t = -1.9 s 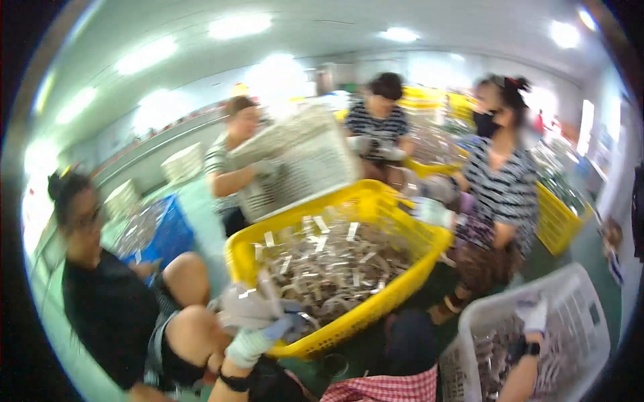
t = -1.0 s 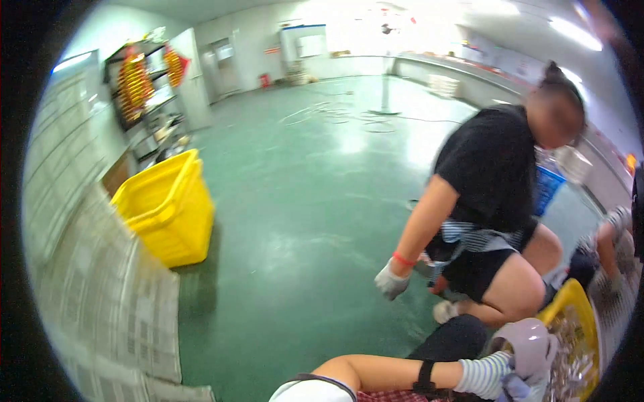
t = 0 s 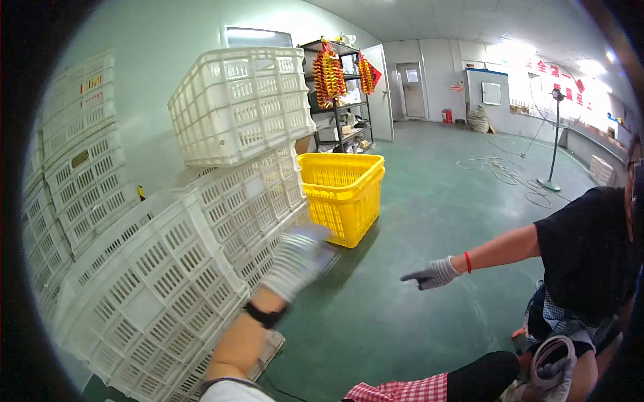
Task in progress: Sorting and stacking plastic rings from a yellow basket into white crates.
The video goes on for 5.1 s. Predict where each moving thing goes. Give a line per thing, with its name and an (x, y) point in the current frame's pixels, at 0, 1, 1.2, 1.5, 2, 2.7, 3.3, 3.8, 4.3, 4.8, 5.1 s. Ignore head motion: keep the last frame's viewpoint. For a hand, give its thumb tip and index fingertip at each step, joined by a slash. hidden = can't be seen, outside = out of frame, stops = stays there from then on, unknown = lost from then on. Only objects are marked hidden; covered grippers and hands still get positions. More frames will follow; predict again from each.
stack of pale plastic rings: (553, 362) (565, 353) (564, 352) (568, 360) (573, 385) hidden hidden hidden hidden hidden hidden
empty white plastic crate: (151, 296) (181, 318) (200, 338) (252, 323) (297, 289) (360, 277) (452, 266) (492, 262) stops
left hand: (324, 248)/(322, 230) (191, 256)/(167, 237) (194, 290)/(164, 261) (240, 308)/(203, 278) (405, 326)/(403, 299) (438, 276)/(435, 251) (515, 320)/(513, 317) unknown
right hand: (563, 340)/(569, 322) (553, 373)/(578, 353) (565, 370)/(578, 353) (555, 380)/(579, 361) unknown

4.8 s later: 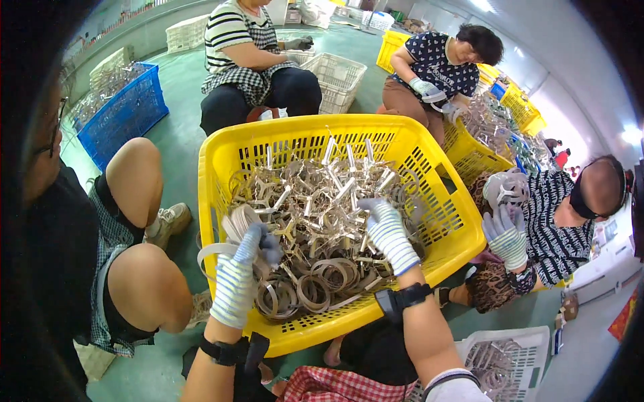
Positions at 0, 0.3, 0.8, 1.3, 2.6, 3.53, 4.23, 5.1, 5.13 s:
stack of pale plastic rings: (241, 233) (251, 235) (261, 237) (253, 235) (260, 230) (272, 253) (276, 257) (233, 235) (231, 236)
three-pronged metal ring holder: hidden hidden (344, 260) (308, 289) (338, 263) (396, 235) (352, 265) (386, 236) (382, 238)
pale plastic ring: hidden hidden hidden hidden hidden hidden (320, 270) (278, 226) (277, 226)
left hand: (254, 227)/(265, 233) (269, 240)/(277, 245) (284, 247)/(287, 239) (264, 235)/(269, 234) (280, 257)/(280, 253) (272, 264)/(284, 270) (302, 281)/(305, 271) (249, 243)/(258, 238) (245, 242)/(254, 237)
right hand: (368, 218)/(360, 203) (359, 225)/(355, 213) (364, 230)/(353, 222) (333, 279)/(312, 259) (339, 267)/(325, 254) (380, 237)/(386, 215) (345, 263)/(349, 245) (361, 247)/(361, 236) (358, 250)/(358, 239)

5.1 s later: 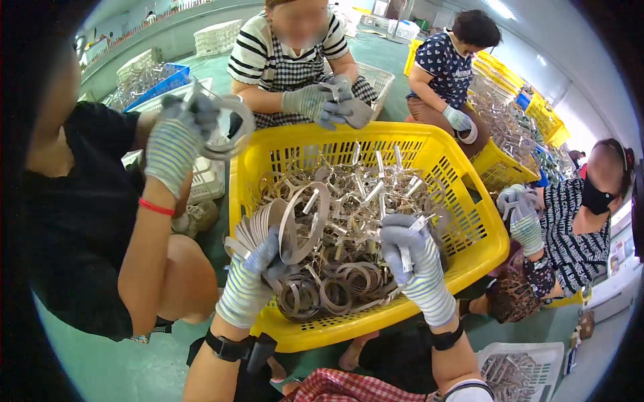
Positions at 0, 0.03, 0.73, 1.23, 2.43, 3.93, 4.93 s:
stack of pale plastic rings: (260, 229) (258, 229) (267, 233) (286, 249) (242, 235) (255, 237) (247, 240)
three-pronged metal ring holder: (411, 236) (407, 239) (361, 248) (362, 284) (359, 268) (358, 285) (336, 269)
pale plastic ring: (305, 222) (304, 222) (309, 241) (331, 254) (292, 232) (336, 240) (323, 221)
left hand: (276, 237)/(284, 234) (271, 236)/(280, 232) (286, 261)/(287, 243) (317, 295)/(313, 260) (272, 249)/(279, 244) (300, 262)/(285, 224) (298, 272)/(268, 212)
right hand: (386, 247)/(387, 235) (383, 250)/(383, 239) (364, 266)/(355, 255) (373, 262)/(363, 252) (371, 260)/(362, 255) (356, 281)/(336, 289) (348, 278)/(332, 286)

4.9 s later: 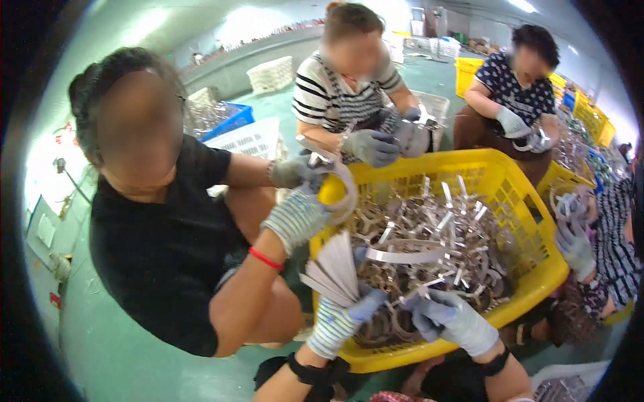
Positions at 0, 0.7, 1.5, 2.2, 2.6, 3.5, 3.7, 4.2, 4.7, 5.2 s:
stack of pale plastic rings: (334, 269) (346, 279) (334, 269) (357, 272) (354, 272) (378, 282) (394, 296) (351, 284) (325, 269) (325, 266)
three-pronged metal ring holder: (413, 294) (419, 290) (422, 288) (447, 279) (423, 297) (466, 295) (441, 310) (462, 273) (449, 279) (439, 289)
pale plastic ring: (402, 252) (406, 270) (416, 269) (453, 257) (421, 276) (479, 274) (456, 288) (479, 266) (446, 278) (425, 288)
pale plastic ring: hidden hidden hidden hidden hidden hidden hidden (430, 286) (369, 257) (379, 270)
left hand: (379, 298)/(353, 245) (396, 299)/(383, 280) (388, 299)/(376, 273) (387, 305)/(381, 275) (400, 306)/(388, 266) (396, 308)/(396, 293) (411, 334)/(417, 316) (399, 317)/(404, 297) (347, 270)/(353, 273) (349, 279)/(352, 275)
right hand: (424, 301)/(408, 309) (420, 296)/(414, 297) (435, 286)/(409, 301) (449, 282)/(424, 287) (438, 298)/(418, 316) (451, 302)/(438, 289) (429, 305)/(424, 282) (469, 263)/(459, 277) (442, 293)/(438, 275) (437, 299)/(437, 286)

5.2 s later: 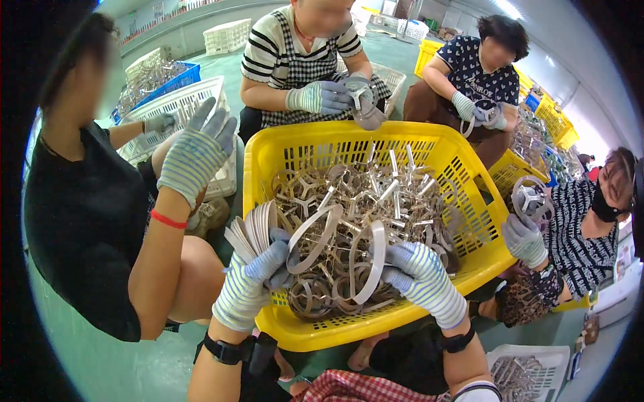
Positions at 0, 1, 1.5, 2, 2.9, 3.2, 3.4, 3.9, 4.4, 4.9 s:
stack of pale plastic rings: (254, 233) (255, 238) (256, 246) (263, 251) (261, 266) (252, 242) (242, 233) (249, 236) (246, 238) (248, 245)
three-pronged metal ring holder: (384, 263) (392, 264) (384, 259) (383, 259) (425, 248) (420, 252) (390, 266) (393, 260) (402, 254) (403, 254)
pale plastic ring: (368, 261) (383, 252) (375, 246) (373, 248) (440, 240) (420, 257) (387, 262) (379, 255) (390, 247) (391, 247)
pale plastic ring: (315, 239) (356, 222) (356, 216) (357, 224) (457, 222) (420, 237) (371, 262) (351, 246) (362, 239) (364, 237)
pale plastic ring: hidden hidden hidden hidden (368, 253) (318, 218) (309, 222) (323, 226) (327, 222) (335, 223)
left hand: (280, 249)/(284, 244) (309, 262)/(306, 231) (311, 264)/(307, 237) (334, 267)/(318, 246) (329, 276)/(338, 259) (304, 251)/(309, 252) (278, 233)/(291, 230) (293, 249)/(299, 247) (297, 258)/(303, 242) (309, 271)/(313, 242)
right hand: (383, 273)/(382, 259) (402, 255)/(382, 272) (397, 244)/(390, 275) (386, 253)/(375, 263) (412, 239)/(395, 245) (394, 270)/(387, 258) (378, 281)/(381, 246) (390, 272)/(388, 250) (399, 260)/(395, 242) (400, 259)/(395, 244)

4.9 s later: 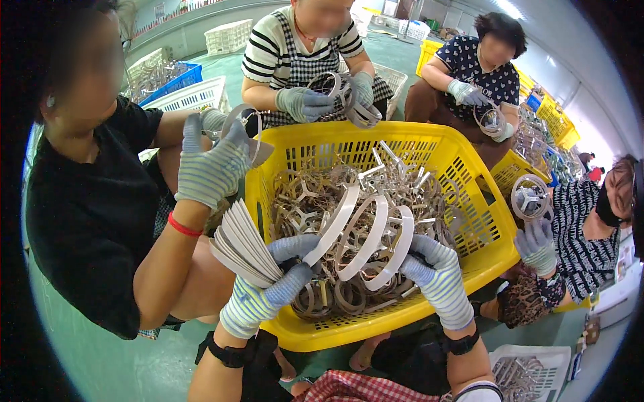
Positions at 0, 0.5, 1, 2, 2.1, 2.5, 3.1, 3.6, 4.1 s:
stack of pale plastic rings: (245, 246) (221, 242) (233, 239) (254, 232) (268, 252) (263, 244) (262, 242) (270, 254) (293, 256)
three-pronged metal ring holder: (402, 256) (399, 264) (372, 257) outside hidden hidden hidden hidden hidden
pale plastic ring: (390, 248) (389, 257) (366, 252) outside hidden hidden hidden hidden hidden
pale plastic ring: (363, 238) (365, 240) (352, 243) outside hidden hidden hidden hidden hidden
pale plastic ring: (333, 224) (344, 224) (336, 233) outside hidden hidden hidden hidden hidden
three-pronged metal ring holder: hidden hidden hidden hidden hidden hidden hidden (394, 270) (392, 293)
left hand: (306, 273)/(311, 243) (277, 252)/(277, 227) (256, 221)/(266, 204) (288, 235)/(295, 240) (298, 243)/(307, 250) (317, 254)/(325, 243) (315, 254)/(323, 246) (323, 267)/(328, 253) (340, 270)/(343, 257)
right hand: (399, 261)/(395, 245) (402, 256)/(390, 261) (385, 269)/(383, 266) outside (523, 391)/(524, 391) (457, 260)/(452, 252) (392, 257)/(389, 250) (400, 231)/(399, 231) (407, 235)/(402, 254)

